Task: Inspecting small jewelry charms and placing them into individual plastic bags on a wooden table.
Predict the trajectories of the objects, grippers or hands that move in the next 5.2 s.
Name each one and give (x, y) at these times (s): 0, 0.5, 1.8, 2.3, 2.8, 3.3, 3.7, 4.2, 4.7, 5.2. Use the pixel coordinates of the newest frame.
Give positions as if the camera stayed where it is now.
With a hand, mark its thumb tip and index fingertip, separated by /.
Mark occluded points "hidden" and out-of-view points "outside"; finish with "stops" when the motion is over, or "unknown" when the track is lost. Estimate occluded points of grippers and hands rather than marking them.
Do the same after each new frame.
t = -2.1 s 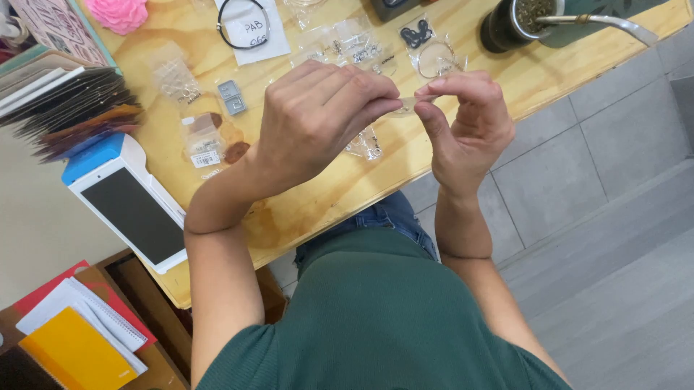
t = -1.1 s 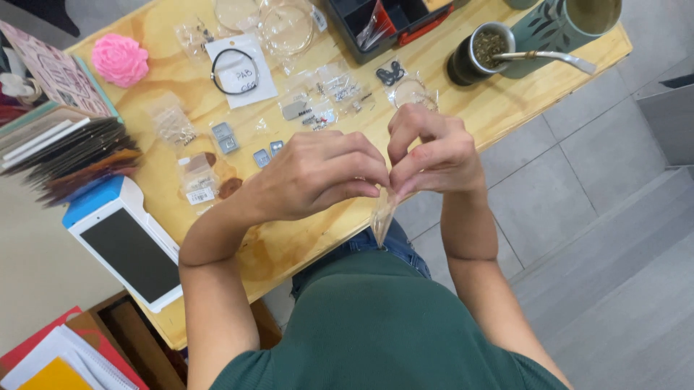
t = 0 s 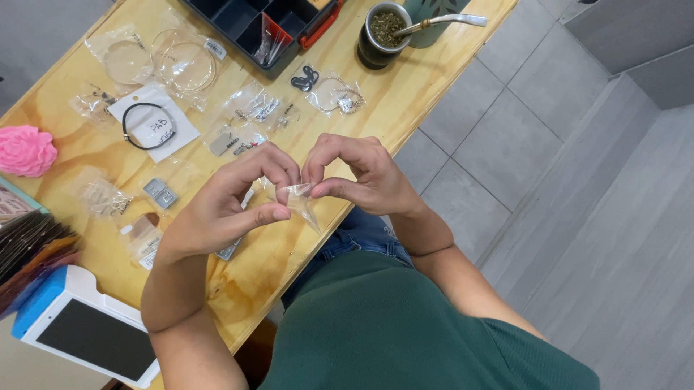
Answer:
small clear plastic bag: (300, 203) (266, 173) hidden hidden hidden (282, 122) (286, 130) (286, 133) (292, 123) (301, 111)
left hand: (296, 210)/(291, 200) (284, 178)/(281, 165) (287, 159)/(321, 155) (263, 146)/(309, 144) (281, 168)/(283, 155) (276, 139)/(269, 130) (276, 141)/(273, 135) (263, 140)/(262, 146) (269, 134)/(260, 142) (279, 134)/(275, 128)
right hand: (309, 193)/(312, 184) (319, 173)/(313, 154) (295, 109)/(299, 109) (278, 124)/(270, 126) (286, 139)/(283, 149) (286, 113)/(303, 113) (282, 121)/(310, 121) (281, 127)/(296, 116) (282, 133)/(292, 121) (289, 133)/(319, 112)

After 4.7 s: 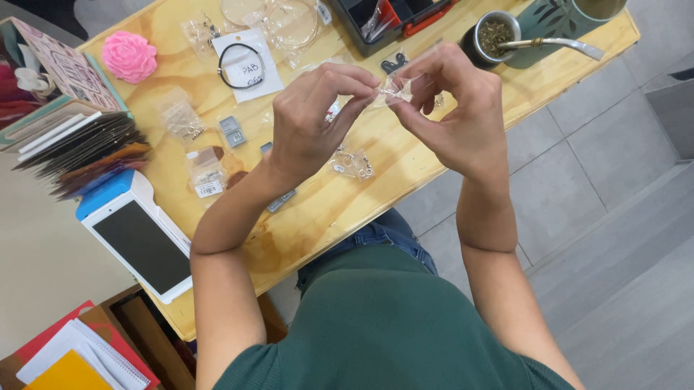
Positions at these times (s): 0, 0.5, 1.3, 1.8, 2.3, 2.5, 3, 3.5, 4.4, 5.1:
small clear plastic bag: (397, 87) (406, 79) (376, 121) stops
small hoop earring: hidden (393, 96) (429, 71) (421, 87) (404, 110) (412, 111) (410, 113) (410, 121) (401, 135) (408, 164)
left hand: (375, 89)/(366, 93) (381, 94)/(383, 86) (348, 101)/(356, 93) (391, 91)/(379, 85) (404, 114)/(395, 110) (390, 102)/(384, 100) (365, 111)/(371, 138) (358, 80)/(334, 116) (392, 122)/(391, 129) (400, 158)/(405, 152)
right hand: (384, 93)/(403, 82) (387, 97)/(427, 83) (424, 75)/(443, 76) (424, 87)/(428, 85) (404, 111)/(415, 107) (414, 111)/(422, 107) (412, 121)/(417, 109) (412, 119)/(413, 117) (409, 140)/(422, 127) (419, 158)/(418, 159)

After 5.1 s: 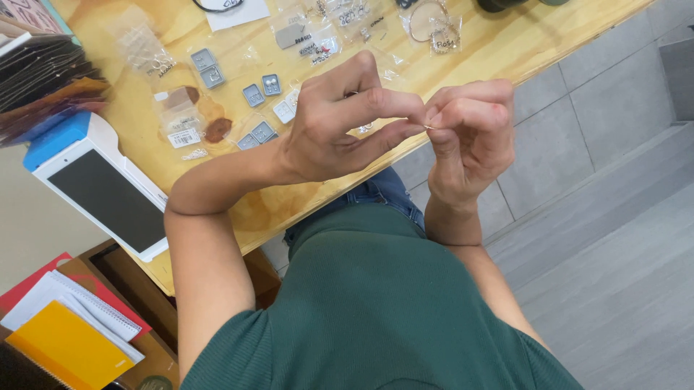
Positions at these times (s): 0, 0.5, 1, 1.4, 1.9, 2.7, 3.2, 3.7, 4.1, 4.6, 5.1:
small hoop earring: (427, 127) (421, 114) (419, 108) (424, 127) (425, 143) (430, 122) (377, 95) (368, 93) (368, 93) hidden hidden
small hoop earring: hidden hidden hidden hidden hidden hidden hidden hidden hidden (422, 63) (404, 68)
left hand: (418, 119)/(425, 113) (417, 107)/(414, 102) (415, 99)/(420, 88) (401, 120)/(418, 115) (397, 131)/(421, 132) (418, 113)/(431, 99) unknown
right hand: (443, 122)/(440, 121) (429, 109)/(436, 111) (428, 97)/(433, 104) (431, 115)/(435, 120) (440, 133)/(437, 133) (442, 109)/(446, 114) (378, 92)/(381, 93) (412, 54)/(422, 50) (385, 34)/(391, 35) (424, 67)/(430, 63) (404, 73)/(415, 76)

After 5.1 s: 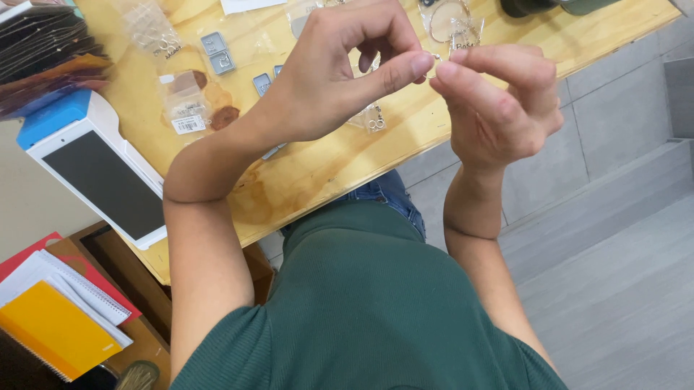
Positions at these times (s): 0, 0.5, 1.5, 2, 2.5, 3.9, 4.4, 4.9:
small clear plastic bag: (403, 60) (403, 60) (403, 60) (403, 60) (403, 60) (403, 60) (403, 60) (398, 32)
small hoop earring: hidden hidden hidden hidden hidden (428, 69) (460, 79) (454, 86)
small hoop earring: (436, 58) (448, 88) (434, 92) (443, 82) (434, 80) (436, 65) (464, 76) (458, 83)
left hand: (430, 58)/(413, 75) (453, 86)/(438, 72) (431, 91)/(424, 82) (442, 78)/(436, 54) (386, 76)/(374, 78) (425, 53)/(432, 54) (371, 44)/(397, 43) (405, 4)/outside
right hand: (434, 64)/(446, 68) (452, 81)/(463, 77) (446, 84)/(446, 81) (454, 67)/(459, 70) (434, 80)/(443, 79) (437, 63)/(448, 65) (468, 72)/(480, 65) (456, 78)/(479, 62)

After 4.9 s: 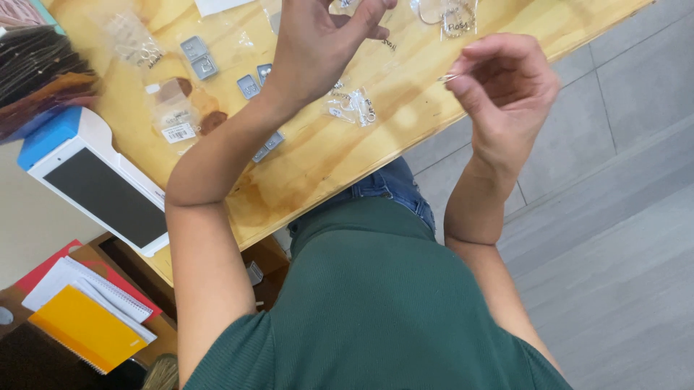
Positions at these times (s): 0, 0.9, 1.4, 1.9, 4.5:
small clear plastic bag: (380, 27) (400, 41) (399, 84) (406, 65) outside
small hoop earring: (448, 78) (408, 60) hidden hidden hidden
small hoop earring: (448, 78) (408, 60) hidden hidden hidden
left hand: outside (381, 27)/outside (394, 81)/(414, 60) (396, 68)/(385, 70) outside
right hand: (445, 73)/(470, 53) (414, 62)/(439, 56) (396, 126)/(408, 134) (396, 83)/(395, 88) outside

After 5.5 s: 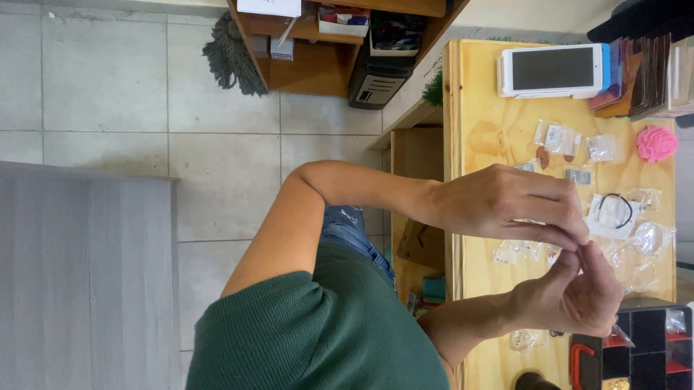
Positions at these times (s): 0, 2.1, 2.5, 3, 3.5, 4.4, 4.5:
clear bag with silver charm: hidden (585, 251) (571, 271) (684, 360) outside (672, 382) (633, 359)
left hand: (565, 251)/(582, 243) (541, 187)/(545, 187) (524, 257)/(528, 255) (630, 308)/(639, 307) outside (607, 332)/(605, 340) (576, 316)/(570, 320)
right hand: (578, 242)/(592, 248) (557, 344)/(578, 372) (511, 262)/(526, 277) (609, 350)/(606, 358) (625, 378)/outside (604, 341)/(625, 352) (589, 327)/(604, 338)

